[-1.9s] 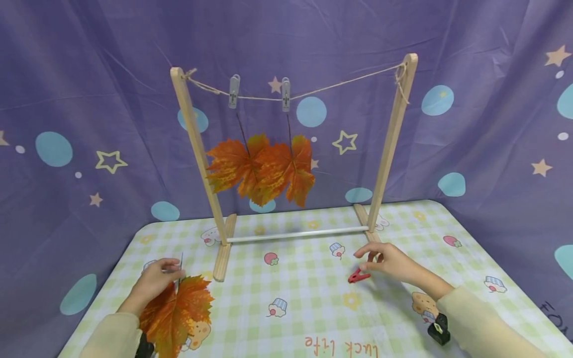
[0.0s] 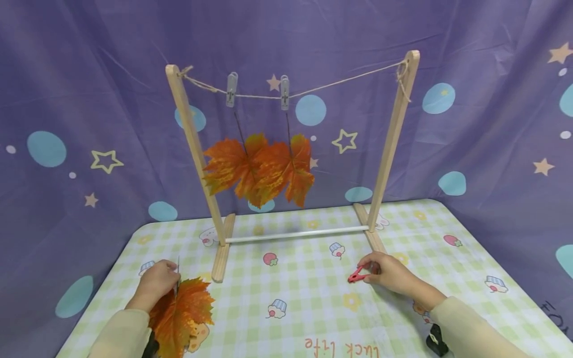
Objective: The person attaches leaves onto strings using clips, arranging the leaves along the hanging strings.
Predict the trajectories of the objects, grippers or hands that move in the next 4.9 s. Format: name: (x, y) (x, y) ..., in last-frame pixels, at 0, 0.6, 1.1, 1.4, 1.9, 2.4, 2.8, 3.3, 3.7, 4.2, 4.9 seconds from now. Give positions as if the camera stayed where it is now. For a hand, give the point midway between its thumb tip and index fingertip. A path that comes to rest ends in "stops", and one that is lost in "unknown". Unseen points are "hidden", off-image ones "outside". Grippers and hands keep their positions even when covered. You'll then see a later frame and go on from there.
orange maple leaf: (179, 311) (178, 312) (177, 312) (176, 312) (174, 313) (174, 311) (177, 306) (187, 299) (204, 293) (238, 292) (285, 282)
left hand: (169, 272) (169, 272) (172, 273) (171, 270) (174, 279) (174, 275) (177, 264) (186, 252) (199, 243) (230, 245) (273, 242)

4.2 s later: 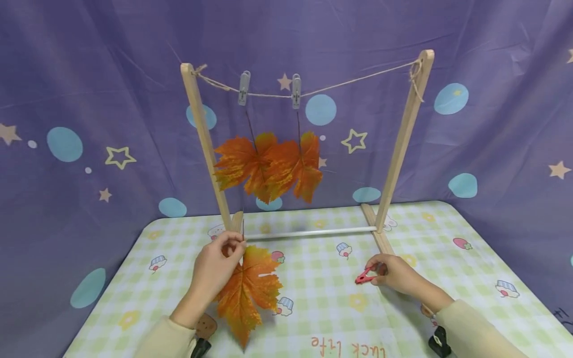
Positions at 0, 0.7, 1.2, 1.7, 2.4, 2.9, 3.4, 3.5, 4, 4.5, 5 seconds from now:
orange maple leaf: (246, 288) (293, 280) (320, 262) (343, 242) (349, 204) (353, 186) (354, 178) (353, 176) (357, 171) (356, 168) (358, 165)
red plastic clothespin: (364, 277) (364, 277) (365, 278) (364, 277) (364, 277) (364, 272) (374, 240) (378, 230) (387, 187) (388, 147) (380, 107)
left hand: (239, 242) (281, 239) (305, 227) (327, 208) (336, 172) (342, 153) (347, 141) (347, 140) (350, 133) (348, 129) (348, 126)
right hand: (361, 276) (362, 278) (361, 277) (362, 277) (362, 278) (361, 274) (374, 238) (377, 228) (385, 182) (384, 142) (378, 102)

